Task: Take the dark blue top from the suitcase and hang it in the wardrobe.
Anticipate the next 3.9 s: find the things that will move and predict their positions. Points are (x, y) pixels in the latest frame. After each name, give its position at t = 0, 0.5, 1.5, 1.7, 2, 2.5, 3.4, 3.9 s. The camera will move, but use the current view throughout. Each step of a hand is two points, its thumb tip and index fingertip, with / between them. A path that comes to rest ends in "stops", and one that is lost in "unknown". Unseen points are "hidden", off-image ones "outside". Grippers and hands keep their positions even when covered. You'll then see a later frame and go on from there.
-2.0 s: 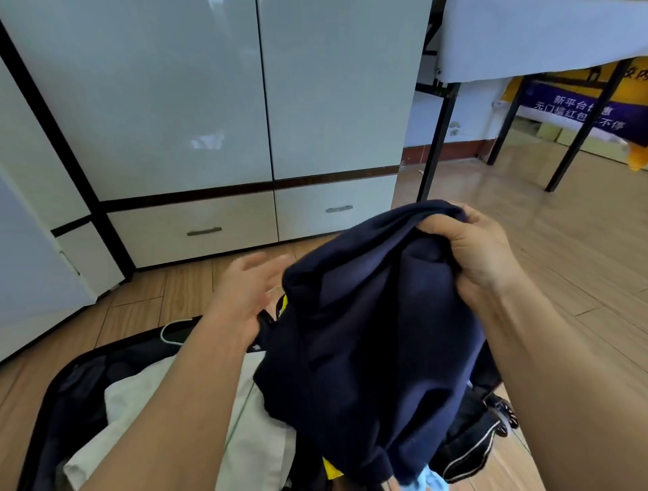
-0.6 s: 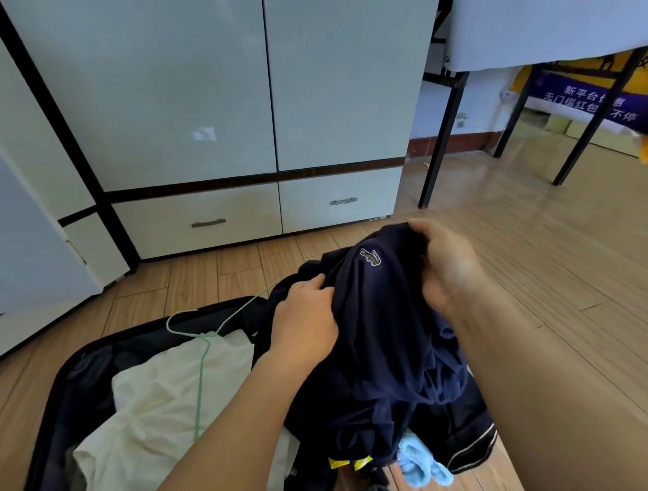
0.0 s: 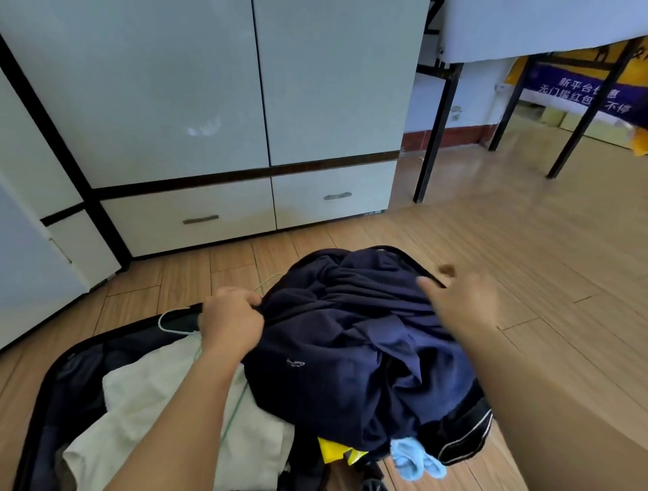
dark blue polo shirt: (359, 349) (370, 348) (375, 325) (364, 347) (359, 344) (369, 322) (349, 342) (386, 311)
left hand: (245, 310)/(260, 295) (349, 268)/(348, 276) (393, 344)/(345, 269) (386, 314)/(313, 234) (342, 289)/(326, 239) (359, 294)/(369, 297) (320, 284)/(326, 278) (332, 382)/(330, 364)
right hand: (422, 278)/(443, 270) (409, 233)/(397, 226) (375, 248)/(374, 234) (388, 260)/(396, 261) (346, 281)/(352, 281) (387, 203)/(368, 210) (358, 283)/(360, 293) (508, 197)/(501, 201)

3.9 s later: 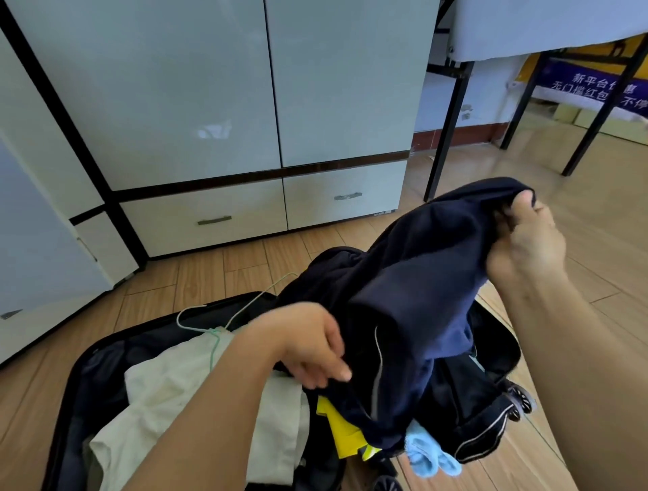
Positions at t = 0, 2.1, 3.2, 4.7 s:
dark blue polo shirt: (400, 309) (411, 317) (386, 302) (390, 299)
left hand: (349, 377)/(346, 359) (394, 243)/(336, 196) (298, 230)/(313, 249) (253, 232)/(260, 227)
right hand: (523, 196)/(516, 199) (430, 220)/(417, 227) (456, 226)/(460, 209) (512, 160)/(485, 194)

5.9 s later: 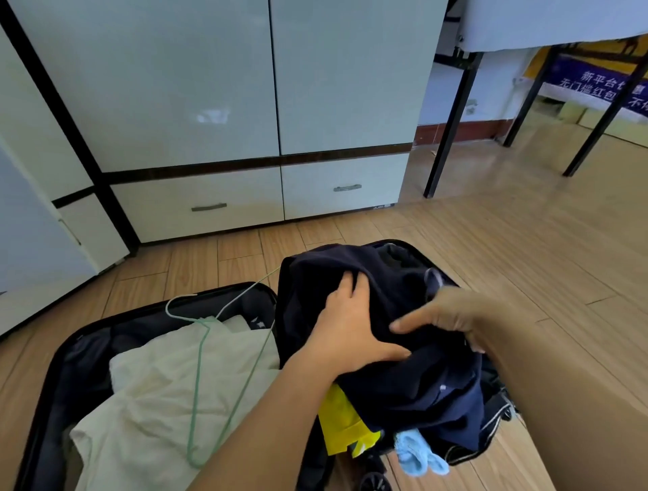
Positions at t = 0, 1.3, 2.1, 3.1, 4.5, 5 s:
dark blue polo shirt: (395, 339) (389, 337) (412, 336) (362, 342) (377, 358) (388, 353)
green wire hanger: (225, 352) hidden hidden (215, 338) (211, 217) (407, 168)
left hand: (405, 351)/(365, 262) (316, 236)/(326, 224) (391, 293)/(396, 276) (217, 354)/(226, 357) (252, 243)/(256, 246) (343, 211)/(369, 213)
right hand: (384, 338)/(392, 322) (389, 284)/(376, 282) (425, 223)/(414, 229) (397, 216)/(374, 247) (406, 330)/(411, 302) (440, 258)/(431, 247)

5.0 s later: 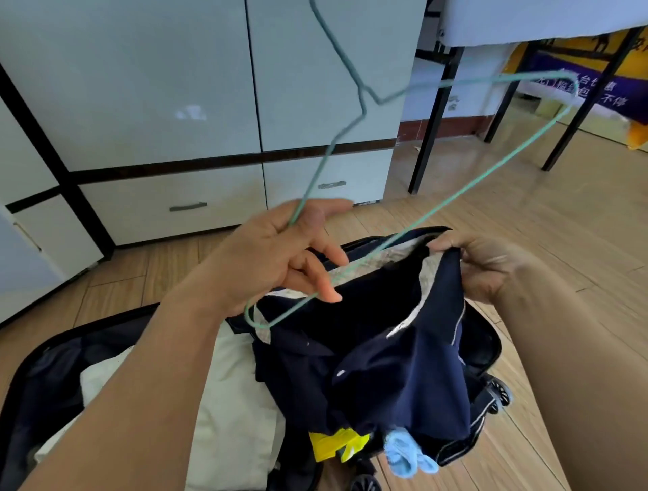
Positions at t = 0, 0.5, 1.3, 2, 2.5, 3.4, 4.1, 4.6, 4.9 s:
dark blue polo shirt: (375, 354) (378, 344) (387, 336) (389, 334) (336, 362) (344, 363) stops
green wire hanger: (390, 162) (388, 187) (382, 212) (370, 278) (381, 309) (377, 318) stops
left hand: (323, 209)/(352, 210) (353, 257)/(369, 250) (299, 200)/(318, 212) (362, 231)/(351, 257) (343, 302)/(339, 314) (359, 320)/(355, 309) (363, 314)/(361, 317) (358, 298)/(360, 303) (368, 301)/(370, 303)
right hand: (426, 255)/(416, 244) (397, 207)/(379, 232) (436, 196)/(412, 178) (384, 232)/(386, 195) (403, 302)/(421, 297) (384, 305)/(389, 305) (373, 322)/(374, 324) (371, 309)/(368, 308) (373, 318)/(370, 312)

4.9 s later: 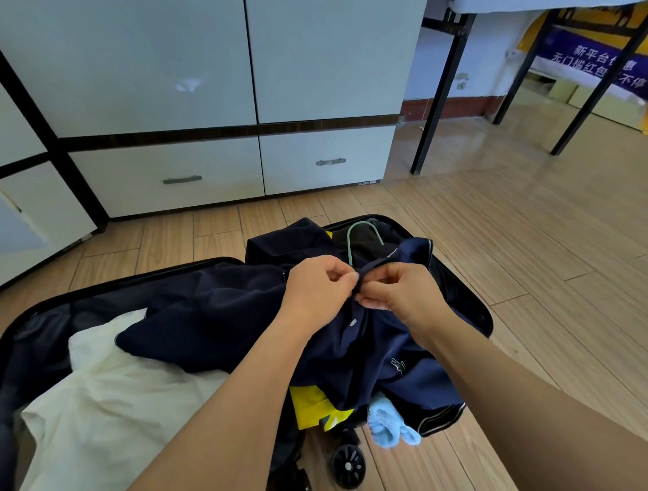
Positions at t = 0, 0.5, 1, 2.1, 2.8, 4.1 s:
left hand: (356, 273)/(358, 275) (349, 288)/(346, 270) (355, 297)/(344, 276) (344, 258)/(346, 253) (358, 275)/(360, 267) (351, 273)/(351, 276)
right hand: (361, 291)/(358, 284) (358, 294)/(356, 295) (359, 281)/(357, 284) (358, 264)/(356, 261) (361, 274)/(359, 273) (352, 290)/(352, 289)

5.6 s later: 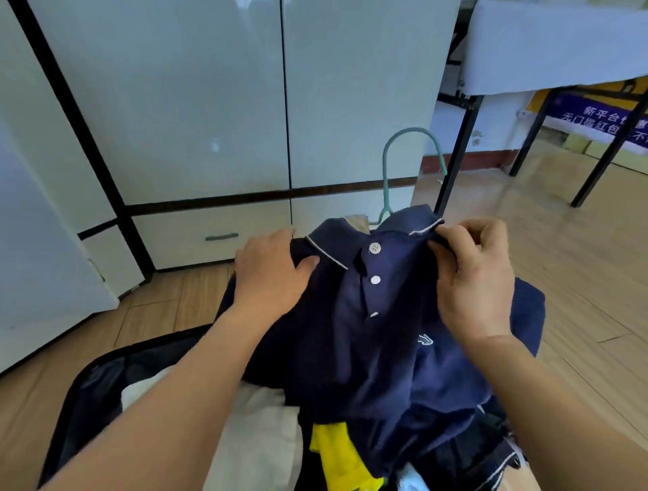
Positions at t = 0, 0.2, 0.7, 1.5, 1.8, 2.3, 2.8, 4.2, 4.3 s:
dark blue polo shirt: (370, 349) (350, 271) hidden hidden hidden hidden hidden hidden hidden
green wire hanger: (383, 223) (369, 77) hidden hidden hidden hidden hidden hidden hidden
left hand: (315, 251)/(296, 232) (272, 135)/(266, 162) unknown
right hand: (438, 241)/(436, 229) (425, 135)/(425, 140) unknown

